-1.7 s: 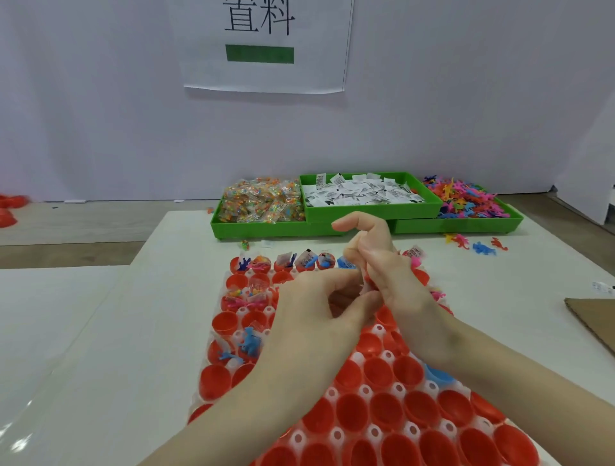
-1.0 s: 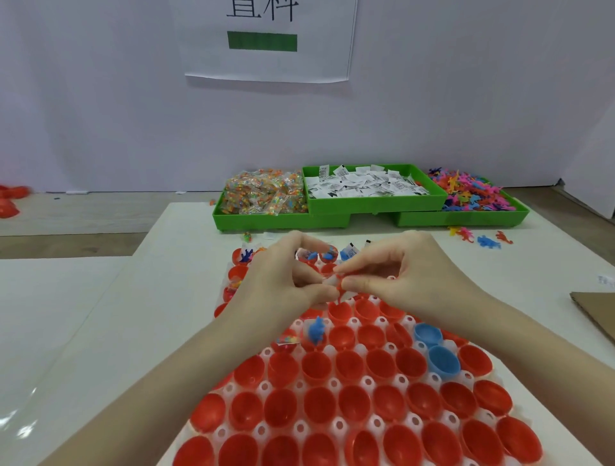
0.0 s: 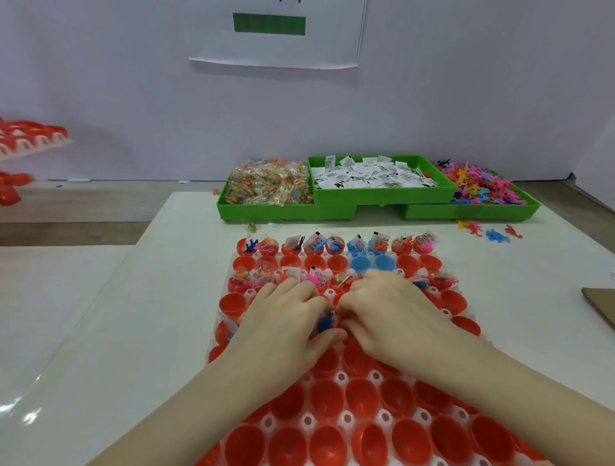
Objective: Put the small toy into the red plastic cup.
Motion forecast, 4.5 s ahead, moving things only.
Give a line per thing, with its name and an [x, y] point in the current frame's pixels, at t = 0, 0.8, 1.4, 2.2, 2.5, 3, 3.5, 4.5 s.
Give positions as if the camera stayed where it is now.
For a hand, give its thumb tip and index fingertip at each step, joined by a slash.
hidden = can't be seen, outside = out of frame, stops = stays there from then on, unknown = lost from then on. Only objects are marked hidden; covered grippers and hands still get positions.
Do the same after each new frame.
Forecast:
clear candy packet: hidden hidden hidden [245, 176] [271, 183] [285, 193] [277, 221] hidden
white paper label: hidden hidden hidden hidden hidden hidden [404, 170] [365, 232]
left hand: [356, 328]/[343, 305] [263, 190]/[252, 206] [263, 193]/[247, 208] [241, 164]/[240, 172] [264, 169]/[271, 178] [277, 179]/[286, 190] [281, 197]/[290, 205] [368, 239]/[386, 228]
right hand: [330, 311]/[328, 310] [460, 190]/[459, 188] [459, 183]/[468, 188] [469, 149]/[457, 151] [387, 184]/[390, 178] [403, 152]/[401, 161] [395, 167]/[408, 169] [409, 210]/[377, 195]

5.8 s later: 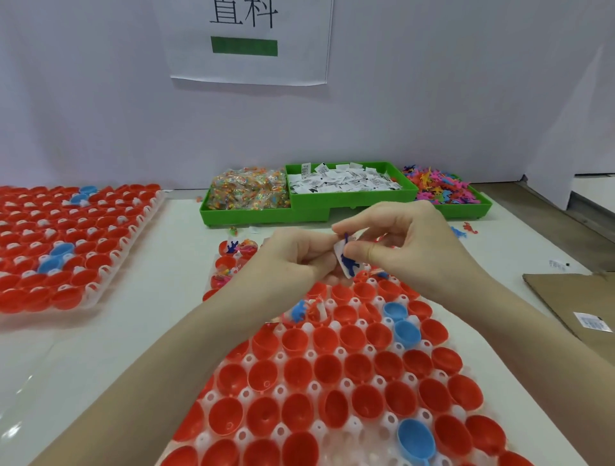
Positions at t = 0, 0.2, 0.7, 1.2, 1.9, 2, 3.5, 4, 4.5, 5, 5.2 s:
dark blue toy: [349, 261] [344, 275] [344, 310] [344, 314] stops
white paper label: [341, 256] [340, 271] hidden hidden hidden [343, 313] hidden hidden hidden hidden hidden
left hand: [337, 255]/[370, 253] [328, 262]/[322, 227] [342, 305]/[335, 294] [351, 327]/[334, 319] [335, 278]/[319, 269] [298, 228]/[284, 236] [236, 200]/[234, 212] [232, 183]/[224, 207] [233, 170]/[232, 185] [232, 184]/[232, 181] [236, 185]/[238, 182]
right hand: [336, 246]/[326, 229] [333, 261]/[320, 253] [337, 303]/[337, 305] [340, 304]/[332, 299] [344, 303]/[334, 288] [367, 259]/[364, 254] [447, 171]/[448, 172] [388, 167]/[391, 180] [376, 190]/[384, 187] [362, 192]/[369, 189] [364, 178]/[372, 180]

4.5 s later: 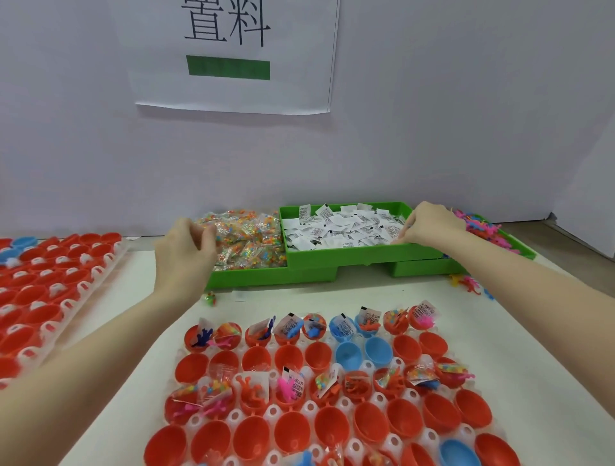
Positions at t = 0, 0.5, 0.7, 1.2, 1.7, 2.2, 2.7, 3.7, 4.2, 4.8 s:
light blue toy: hidden hidden hidden hidden [390, 246] [472, 339] [516, 346] [523, 419] [474, 446] outside
clear candy packet: hidden [215, 260] [223, 263] [239, 264] [298, 284] [374, 385] [411, 414] [458, 451] outside hidden
white paper label: hidden hidden hidden [384, 216] [328, 252] [365, 345] [400, 360] [440, 395] [453, 425] [454, 459]
left hand: [209, 220]/[207, 240] [208, 238]/[209, 234] [213, 241]/[215, 236] [229, 246]/[233, 245] [303, 265]/[306, 254] [401, 379]/[417, 347] [422, 392]/[471, 452] [475, 431]/outside outside [483, 465]/[514, 461]
right hand: [391, 237]/[400, 233] [374, 241]/[382, 236] [378, 224]/[387, 226] [377, 211]/[388, 219] [325, 255]/[326, 267] [366, 362]/[361, 354] [548, 292]/[422, 324] outside/[529, 358] outside/[471, 444] outside/[454, 434]

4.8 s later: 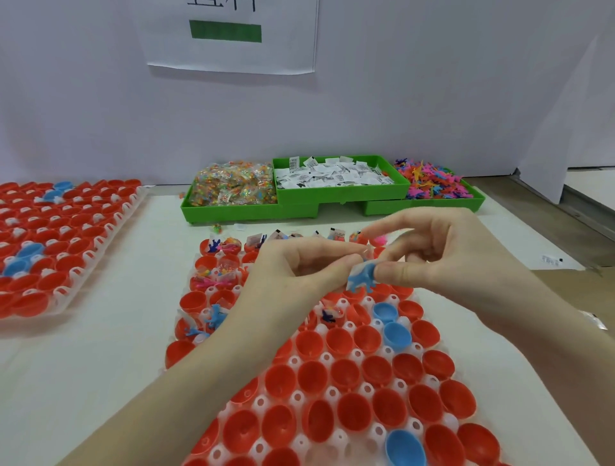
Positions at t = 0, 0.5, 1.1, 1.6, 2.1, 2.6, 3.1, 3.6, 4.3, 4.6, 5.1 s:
light blue toy: [362, 278] [372, 297] [364, 314] [363, 311] stops
white paper label: [359, 274] hidden hidden hidden [366, 305] stops
clear candy packet: hidden hidden hidden hidden hidden hidden hidden [218, 178] [273, 190] [286, 196] hidden
white paper label: hidden hidden hidden hidden hidden hidden hidden hidden [373, 178] [370, 141] [339, 214]
left hand: [363, 259]/[376, 252] [359, 309]/[355, 294] [369, 334]/[344, 334] [368, 336]/[342, 336] [263, 188]/[253, 208] [233, 196]/[221, 212] [218, 177]/[219, 187] [220, 171]/[217, 172] [262, 183]/[268, 170] [282, 187]/[291, 179] [334, 187]/[359, 219]
right hand: [360, 276]/[351, 246] [377, 284]/[365, 283] [361, 300]/[341, 302] [378, 333]/[361, 315] [400, 206]/[400, 203] [405, 192]/[416, 182] [418, 178]/[431, 170] [407, 152]/[398, 155] [367, 176]/[370, 178] [374, 145]/[376, 153] [339, 218]/[341, 227]

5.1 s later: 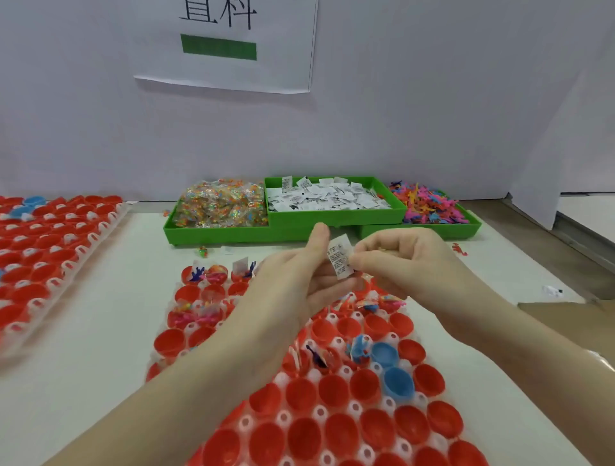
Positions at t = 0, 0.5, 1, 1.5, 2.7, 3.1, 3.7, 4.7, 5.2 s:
green toy: hidden [430, 275] [433, 315] [432, 322] [388, 357] [387, 358] [388, 351] stops
white paper label: [341, 257] [380, 288] [410, 314] [413, 330] hidden hidden [384, 346] stops
left hand: [335, 223]/[363, 261] [396, 297]/[413, 300] [434, 328]/[454, 333] [418, 337]/[423, 360] [439, 443]/[408, 428] [438, 437]/[411, 443] [326, 306]/[314, 318] [205, 218]/[192, 213] [189, 214]/[196, 216]
right hand: [340, 257]/[343, 269] [444, 288]/[417, 261] [423, 311]/[405, 289] [429, 309]/[413, 302] [378, 348]/[370, 344] [375, 334]/[363, 334] [395, 337]/[398, 319] [416, 197]/[418, 198] [372, 184]/[367, 195]

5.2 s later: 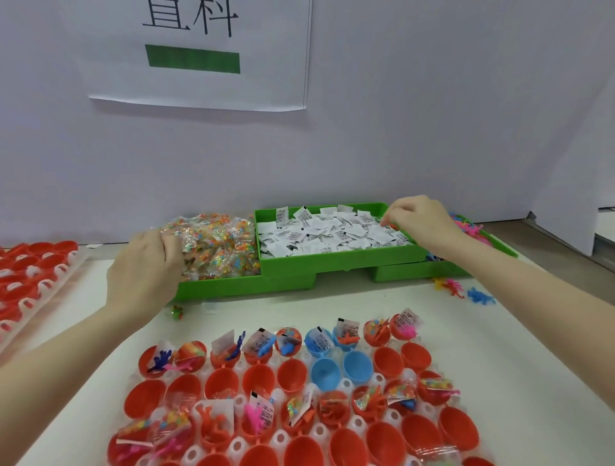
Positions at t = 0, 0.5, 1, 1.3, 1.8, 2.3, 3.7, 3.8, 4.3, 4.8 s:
pink toy: hidden hidden hidden hidden outside hidden [489, 449] [486, 460] outside [489, 465]
white paper label: hidden [372, 232] [366, 203] [416, 322] [530, 416] [590, 458] [485, 434] [480, 445] [491, 464] [497, 459]
clear candy packet: [173, 240] [196, 249] [275, 266] hidden hidden hidden hidden hidden hidden hidden
left hand: [157, 262]/[166, 265] [202, 224]/[212, 236] [271, 250]/[277, 262] [410, 310]/[439, 348] [536, 422]/outside [595, 457]/outside outside outside outside outside
right hand: [385, 213]/[379, 226] [365, 229]/[369, 231] [370, 191]/[365, 198] [420, 304]/[402, 310] outside/[484, 341] unknown

